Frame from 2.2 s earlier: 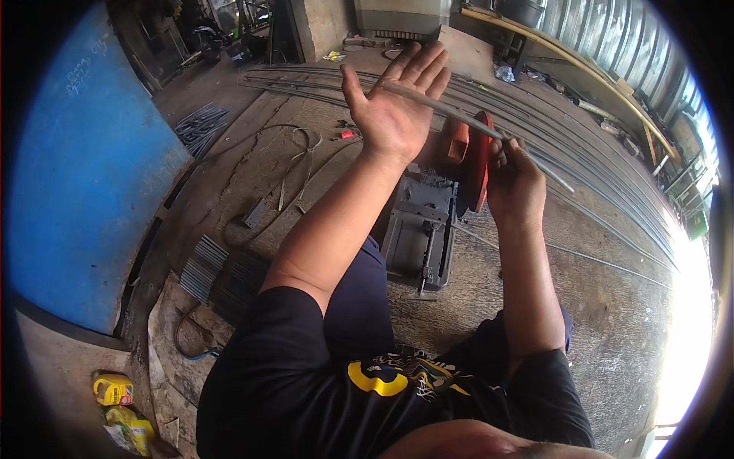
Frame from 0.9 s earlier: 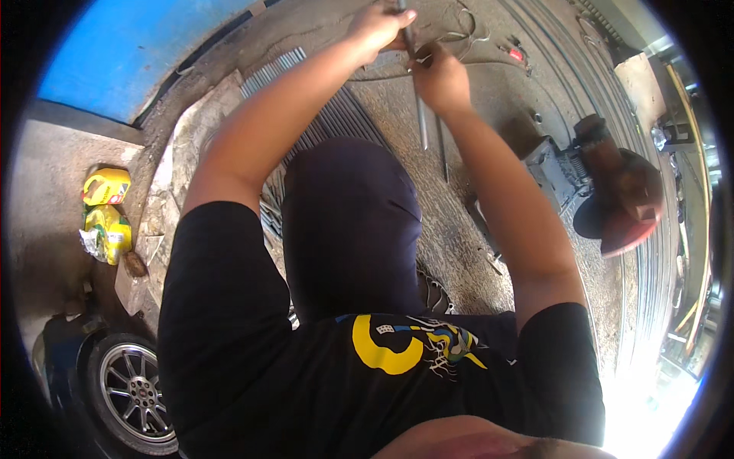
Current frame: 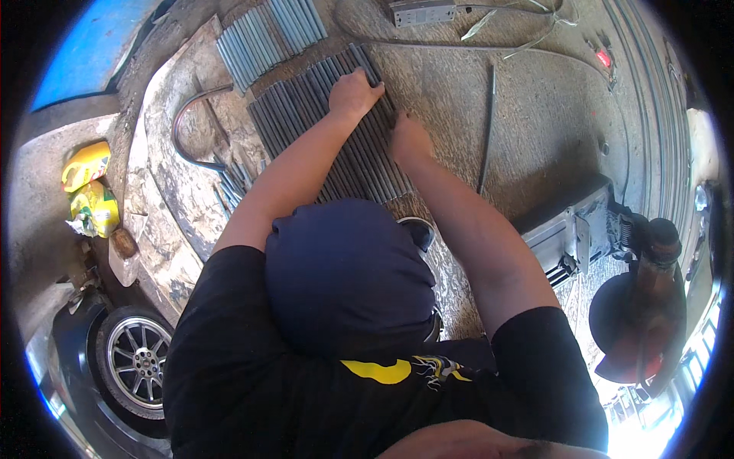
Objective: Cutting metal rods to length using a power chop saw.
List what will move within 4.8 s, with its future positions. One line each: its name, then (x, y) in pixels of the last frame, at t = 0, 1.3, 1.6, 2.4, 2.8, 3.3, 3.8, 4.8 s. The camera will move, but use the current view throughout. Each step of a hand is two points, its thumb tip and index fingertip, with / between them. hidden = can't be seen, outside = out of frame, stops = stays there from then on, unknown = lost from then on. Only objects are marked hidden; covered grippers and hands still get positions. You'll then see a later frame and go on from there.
gray steel rod: (490, 129) (490, 129) (491, 112) (495, 97) (607, 147) (601, 188) (553, 158) (534, 180)
gray steel rod: (569, 282) (569, 282) (569, 282) (569, 282) (569, 282) (569, 282) (569, 282) (563, 243)
left hand: (383, 87)/(361, 84) (384, 85)/(361, 82) (382, 86)/(361, 81) (515, 113)/(510, 121) (642, 166)/(628, 166) (634, 237)/(622, 235) (573, 166)/(565, 165) (552, 175)/(545, 183)
right hand: (399, 131)/(402, 121) (429, 126)/(430, 116) (480, 131)/(497, 121) (513, 152)/(516, 137) (627, 244)/(616, 234) (608, 259)/(597, 245) (557, 275)/(551, 274) (555, 266)/(558, 262)

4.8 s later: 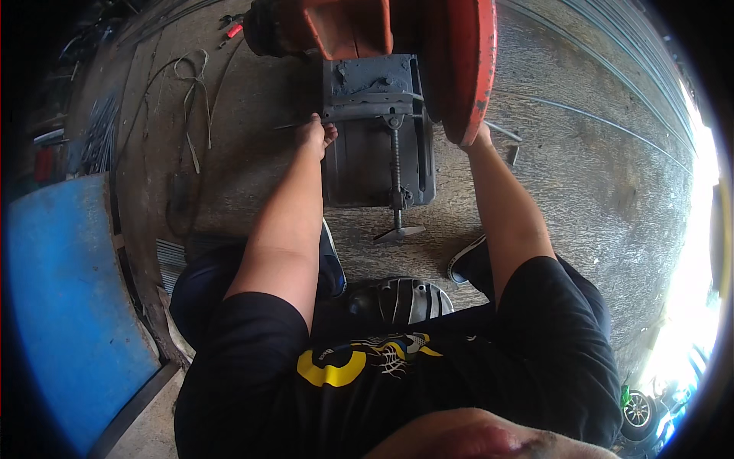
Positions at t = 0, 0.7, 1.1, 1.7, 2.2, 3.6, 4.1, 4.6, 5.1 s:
gray steel rod: (422, 99) (424, 109) (422, 105) (421, 106) (397, 105) (367, 107) stops
left hand: (315, 114)/(325, 122) (313, 115)/(323, 123) (311, 118)/(317, 121) (309, 123)/(311, 124) (316, 123)/(319, 123) (330, 110)/(327, 122) (313, 112)/(317, 116) stops
right hand: (456, 112)/(453, 107) (444, 117)/(441, 110) (481, 110)/(470, 108) (465, 107)/(459, 106) (463, 100)/(456, 95) (443, 102)/(428, 93) (455, 100)/(443, 93) (450, 98)/(441, 88) (473, 98)/(463, 88)

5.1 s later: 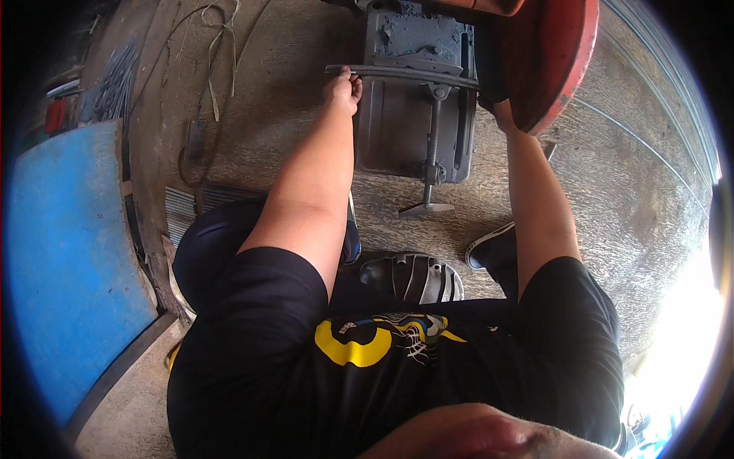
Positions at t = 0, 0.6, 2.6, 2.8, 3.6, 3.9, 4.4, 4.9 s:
left hand: (347, 68)/(350, 71) (346, 67)/(351, 74) (344, 65)/(349, 72) (343, 67)/(346, 70) (333, 69)/(337, 71) stops
right hand: (518, 85)/(509, 73) (512, 86)/(502, 74) (488, 86)/(480, 81) (491, 88)/(484, 82) (475, 86)/(474, 78) (473, 85)/(472, 77) (473, 85)/(474, 78) (483, 79)/(477, 76)

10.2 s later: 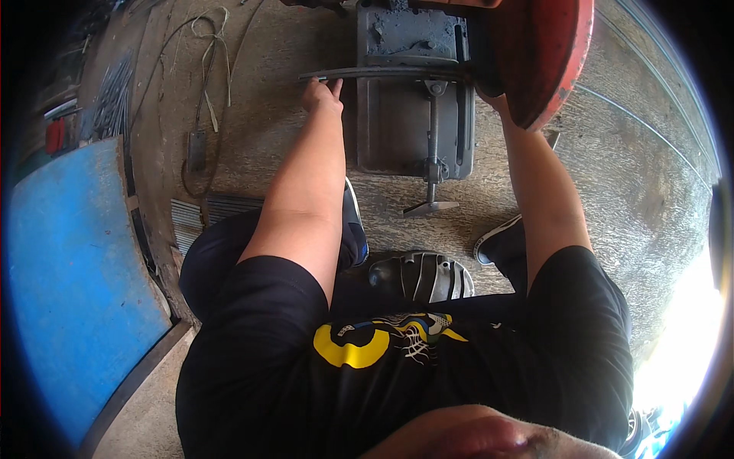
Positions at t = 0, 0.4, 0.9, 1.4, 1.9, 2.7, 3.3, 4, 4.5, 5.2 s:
red chop saw: (512, 28) (512, 28) (512, 28) (512, 28) (512, 28) (512, 28) (500, 34) (464, 54) (461, 72) (457, 75)

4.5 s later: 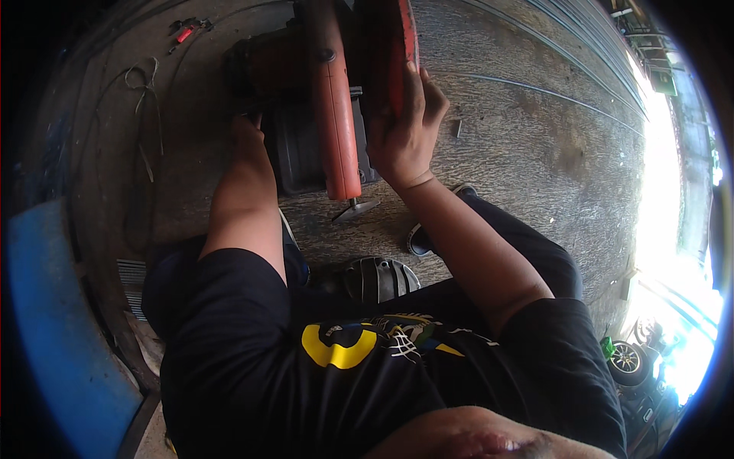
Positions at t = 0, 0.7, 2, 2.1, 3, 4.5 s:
right hand: (387, 111)/(413, 63) (387, 127)/(409, 88) (388, 132)/(407, 91) (388, 132)/(409, 90) (388, 131)/(408, 90) (390, 138)/(404, 101)

